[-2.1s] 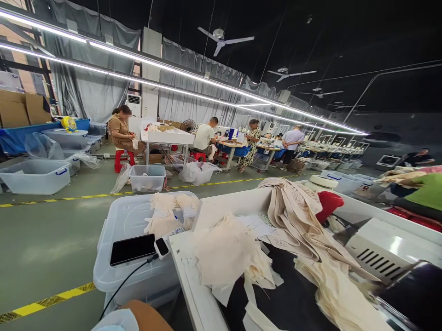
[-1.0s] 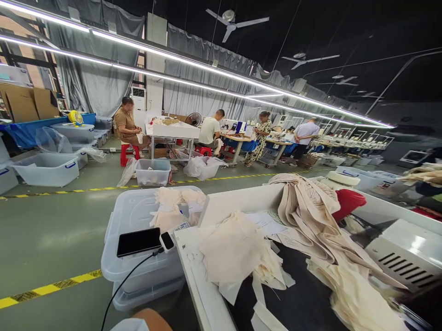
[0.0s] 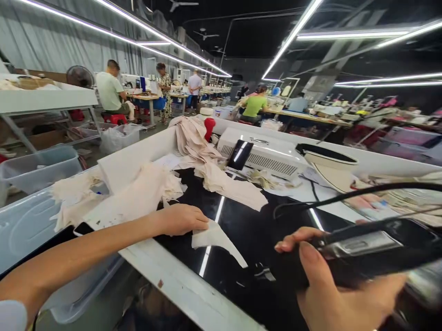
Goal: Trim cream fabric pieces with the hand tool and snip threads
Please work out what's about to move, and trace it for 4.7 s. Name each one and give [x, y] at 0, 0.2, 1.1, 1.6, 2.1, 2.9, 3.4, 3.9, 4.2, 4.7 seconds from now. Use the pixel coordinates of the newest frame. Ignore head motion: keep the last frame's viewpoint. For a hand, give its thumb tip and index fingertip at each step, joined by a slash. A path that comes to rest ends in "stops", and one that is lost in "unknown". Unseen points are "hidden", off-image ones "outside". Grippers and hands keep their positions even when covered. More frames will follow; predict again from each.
black handheld electric trimming tool: [359, 253] [365, 254] [360, 265] [362, 266] [360, 266] [337, 242] [334, 238] [331, 239] [328, 240] [319, 231]
cream fabric piece: [214, 239] [210, 234] [206, 242] [205, 241] [206, 241] [209, 252] [213, 254] stops
left hand: [194, 223]/[204, 230] [194, 228]/[200, 232] [231, 284]/[228, 289] [221, 274]/[230, 280] [216, 270]/[227, 277] [215, 273]/[227, 279] [215, 275]/[229, 280] stops
right hand: [293, 239]/[351, 235] [295, 236]/[346, 224] [294, 247]/[343, 230] [293, 248]/[339, 233] [289, 247]/[340, 232] [280, 229]/[320, 217] [279, 225]/[321, 213] [278, 226]/[319, 216] [275, 227]/[314, 217] [266, 220]/[307, 211]

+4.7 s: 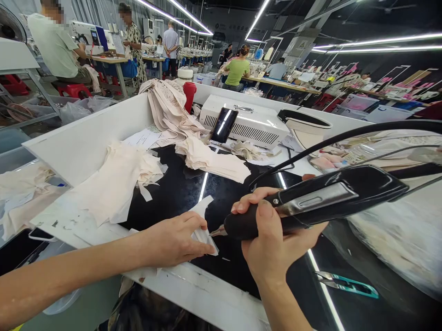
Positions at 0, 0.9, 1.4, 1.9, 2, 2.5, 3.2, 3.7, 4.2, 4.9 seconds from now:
black handheld electric trimming tool: [314, 202] [332, 219] [330, 218] [315, 205] [316, 202] [304, 200] [312, 202] [301, 190] [289, 182] [277, 172]
cream fabric piece: [200, 227] [182, 258] [184, 263] [187, 261] [186, 260] [180, 258] [176, 254] [177, 255] [177, 255] [180, 237]
left hand: [204, 252]/[216, 252] [195, 239]/[202, 233] [193, 252]/[207, 243] [197, 251]/[208, 244] [197, 251]/[208, 244] [196, 236]/[201, 233] [191, 230]/[200, 229] [189, 236]/[200, 232] [190, 236]/[202, 233] [197, 238]/[203, 229]
right hand: [255, 195]/[300, 180] [261, 208]/[314, 187] [264, 208]/[315, 189] [255, 196]/[299, 183] [255, 195]/[298, 184] [245, 194]/[284, 187] [245, 196]/[285, 190] [243, 187]/[284, 180] [238, 182]/[272, 179] [231, 170]/[258, 173]

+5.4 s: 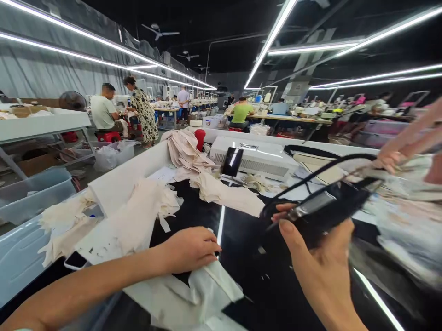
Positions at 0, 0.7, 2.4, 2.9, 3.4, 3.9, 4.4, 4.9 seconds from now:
black handheld electric trimming tool: [320, 213] outside stops
cream fabric piece: [193, 294] [186, 300] outside outside outside outside outside outside
left hand: [218, 261]/[220, 254] [216, 263]/[209, 273] outside outside outside outside outside outside
right hand: [278, 214]/[304, 207] outside/[404, 318] unknown

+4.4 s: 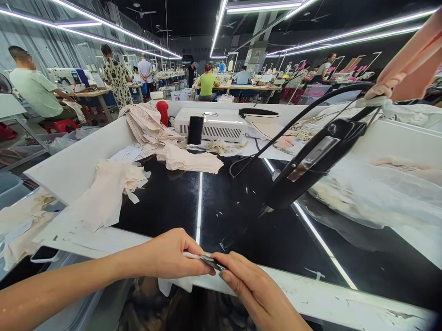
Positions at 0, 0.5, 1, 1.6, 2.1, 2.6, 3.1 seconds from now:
cream fabric piece: [177, 281] [178, 284] [180, 285] [196, 278] [203, 260] [209, 244] [169, 223]
teal thread snips: [214, 264] [215, 264] [214, 265] [235, 262] [265, 246] [286, 234] [286, 234]
left hand: [212, 273]/[212, 282] [215, 276]/[207, 286] [214, 278]/[214, 286] [221, 290]/[209, 300] [225, 320]/[188, 296] [210, 247]/[221, 251] [168, 206]/[169, 205]
right hand: [219, 265]/[205, 261] [219, 268]/[205, 265] [216, 267]/[209, 274] [239, 269]/[225, 257] unknown

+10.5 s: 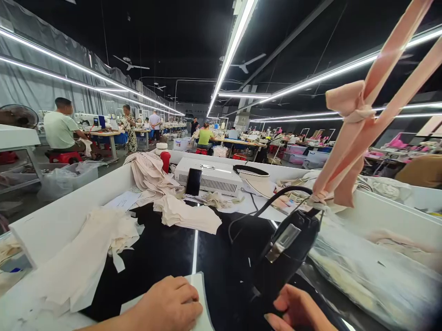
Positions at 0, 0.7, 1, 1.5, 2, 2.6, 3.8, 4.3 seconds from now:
black handheld electric trimming tool: [287, 251] [282, 243] [263, 239] [260, 234] [254, 236] [255, 235] [251, 238] [251, 237]
cream fabric piece: [186, 303] [174, 307] [170, 308] [165, 314] outside outside outside outside
left hand: [196, 310]/[197, 310] [204, 315]/[203, 308] [209, 318]/[206, 314] [216, 328]/[213, 324] outside/[214, 325] outside/[212, 327] outside/[213, 319] outside/[212, 316]

